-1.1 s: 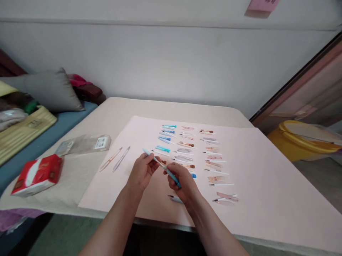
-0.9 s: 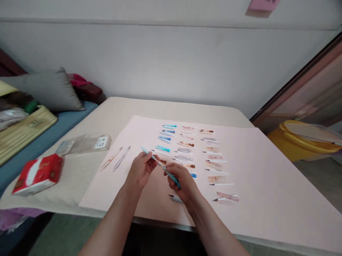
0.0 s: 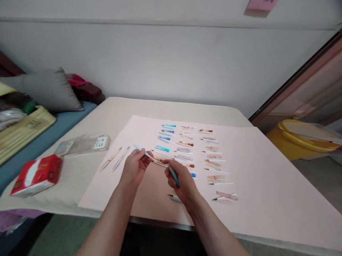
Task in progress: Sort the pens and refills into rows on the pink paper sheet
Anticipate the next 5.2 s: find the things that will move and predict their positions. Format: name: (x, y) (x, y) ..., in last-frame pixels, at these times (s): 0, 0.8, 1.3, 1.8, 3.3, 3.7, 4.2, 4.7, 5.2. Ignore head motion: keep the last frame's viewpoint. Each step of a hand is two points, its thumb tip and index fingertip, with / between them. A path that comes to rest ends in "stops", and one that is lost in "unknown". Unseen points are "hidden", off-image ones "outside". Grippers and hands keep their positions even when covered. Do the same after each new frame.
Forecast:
teal pen barrel: (174, 176) (166, 168) (162, 167) hidden (153, 171) stops
light blue pen grip section: (139, 149) (132, 148) (129, 147) (128, 147) (136, 150) (130, 149) (128, 149) (130, 150) (131, 150)
white pen refill: (152, 158) (146, 156) (142, 155) (141, 156) (148, 159) (150, 161) (154, 163) (153, 168) (156, 174)
left hand: (146, 149)/(144, 152) (138, 148)/(137, 149) (136, 147)/(134, 149) (134, 147)/(132, 148) (143, 150)/(142, 153) (137, 149)/(136, 150) (132, 148)/(130, 148) stops
right hand: (171, 161)/(164, 162) (167, 159)/(165, 157) (161, 164)/(160, 164) (154, 169)/(152, 169) (156, 165)/(154, 169) (158, 167)/(156, 171) (161, 170)/(161, 174) (163, 170)/(163, 174) (164, 174)/(164, 175)

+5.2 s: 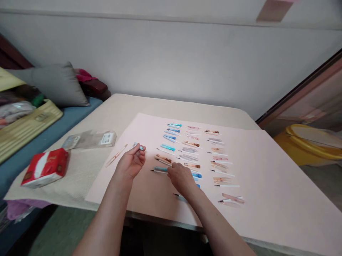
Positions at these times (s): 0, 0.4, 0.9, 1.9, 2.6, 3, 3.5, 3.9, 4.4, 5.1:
light blue pen grip section: (139, 147) (146, 150) (155, 154) hidden (156, 174) (160, 175) (160, 175) (160, 175) hidden hidden
lavender pen barrel: (123, 161) (123, 161) (123, 161) (123, 161) (123, 161) (123, 161) (123, 161) (127, 155) (140, 164) (168, 184)
lavender pen grip section: (132, 149) (132, 149) (132, 149) (132, 149) (132, 149) (132, 149) (132, 149) (132, 148) (175, 150) (163, 157)
left hand: (140, 145)/(140, 145) (146, 147)/(146, 147) (153, 149)/(153, 148) (143, 147)/(143, 146) (127, 143)/(126, 142) (115, 142)/(114, 140) unknown
right hand: (170, 173)/(170, 174) (167, 165)/(165, 166) (165, 163)/(162, 163) (174, 162)/(173, 163) (166, 178)/(162, 176) (170, 171)/(169, 172) (181, 159)/(182, 163) (174, 161)/(174, 166) (171, 159)/(170, 163) (164, 167)/(163, 170)

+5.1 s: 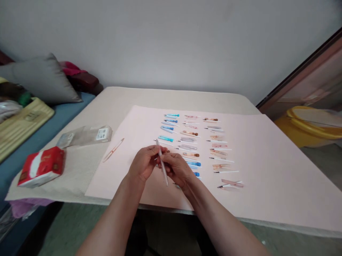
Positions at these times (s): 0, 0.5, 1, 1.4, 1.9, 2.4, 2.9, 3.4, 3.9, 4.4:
lavender pen barrel: (165, 174) (162, 173) (161, 172) (166, 174) (166, 176) (165, 174) (170, 174) stops
left hand: (161, 146)/(165, 150) (162, 148)/(164, 152) (162, 150)/(163, 152) (157, 143)/(164, 141) (155, 144)/(158, 145) (155, 142)/(161, 145) (157, 144)/(162, 145) stops
right hand: (161, 157)/(160, 161) (159, 161)/(162, 168) (158, 161)/(161, 168) (163, 155)/(159, 161) (160, 156)/(158, 165) (160, 156)/(160, 164) stops

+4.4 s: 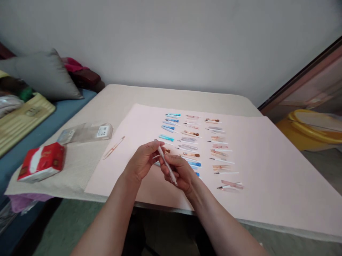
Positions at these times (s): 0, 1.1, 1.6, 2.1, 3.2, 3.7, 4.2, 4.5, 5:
lavender pen barrel: (172, 174) (172, 174) (173, 172) (174, 171) (155, 163) (157, 167) (158, 170) stops
lavender pen grip section: (161, 151) (158, 145) (157, 143) (152, 142) (130, 137) (130, 137) (138, 138) (145, 140) (148, 142)
white pen refill: hidden hidden hidden (161, 153) (144, 145) (143, 145) (151, 147) (157, 148) (161, 150)
left hand: (160, 144)/(164, 145) (162, 147)/(162, 146) (161, 146)/(163, 147) (156, 143)/(157, 145) (133, 137)/(132, 137) (132, 137)/(132, 137) (142, 139)/(141, 140) (150, 141)/(149, 141) (152, 143)/(150, 143)
right hand: (165, 155)/(162, 161) (165, 154)/(162, 161) (166, 154)/(163, 160) (166, 154)/(162, 162) (157, 162)/(157, 167) (156, 170)/(153, 170) (167, 147)/(160, 154) (165, 151)/(161, 153) (166, 154)/(163, 152)

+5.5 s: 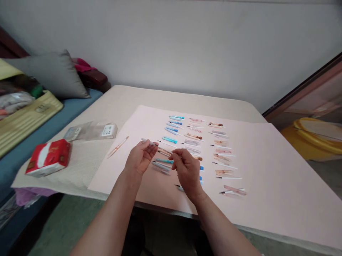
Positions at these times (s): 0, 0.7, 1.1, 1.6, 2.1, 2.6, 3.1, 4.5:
lavender pen grip section: (147, 142) (149, 143) (151, 144) (150, 143) (148, 142) (156, 143) (160, 144) hidden
white pen refill: (162, 150) (164, 149) (166, 150) (165, 151) (161, 152) (167, 144) (166, 146) (161, 156)
left hand: (151, 141)/(150, 142) (150, 141)/(150, 142) (151, 141)/(153, 142) (150, 141)/(151, 141) (148, 140)/(150, 139) (161, 145)/(162, 143) (165, 147)/(165, 146) (136, 138)/(133, 136)
right hand: (175, 154)/(172, 154) (178, 154)/(175, 154) (177, 154)/(174, 155) (174, 158)/(170, 156) (171, 163)/(167, 162) (174, 155)/(173, 156) (172, 155)/(171, 156) (169, 163)/(168, 165)

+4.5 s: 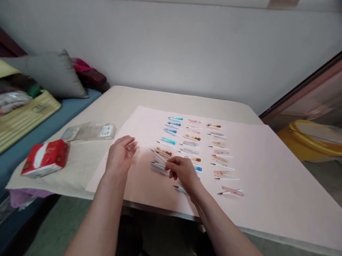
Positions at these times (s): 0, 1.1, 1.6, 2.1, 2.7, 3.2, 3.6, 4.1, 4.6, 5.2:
white pen refill: (159, 156) (151, 180) (150, 180) (150, 181) (152, 177) (156, 177) stops
peach pen: hidden hidden hidden hidden hidden hidden (122, 142) (168, 149) (170, 157) (171, 157)
left hand: (135, 139)/(132, 137) (133, 138)/(131, 136) (128, 137)/(127, 135) (125, 136)/(123, 135) (115, 135)/(114, 133) unknown
right hand: (167, 164)/(166, 166) (151, 189)/(155, 187) (153, 185)/(155, 186) (155, 183)/(157, 185) (157, 182)/(159, 183) (155, 182)/(157, 181) (160, 171)/(160, 174) (171, 155)/(165, 154) (171, 154)/(167, 163) (171, 154)/(167, 163)

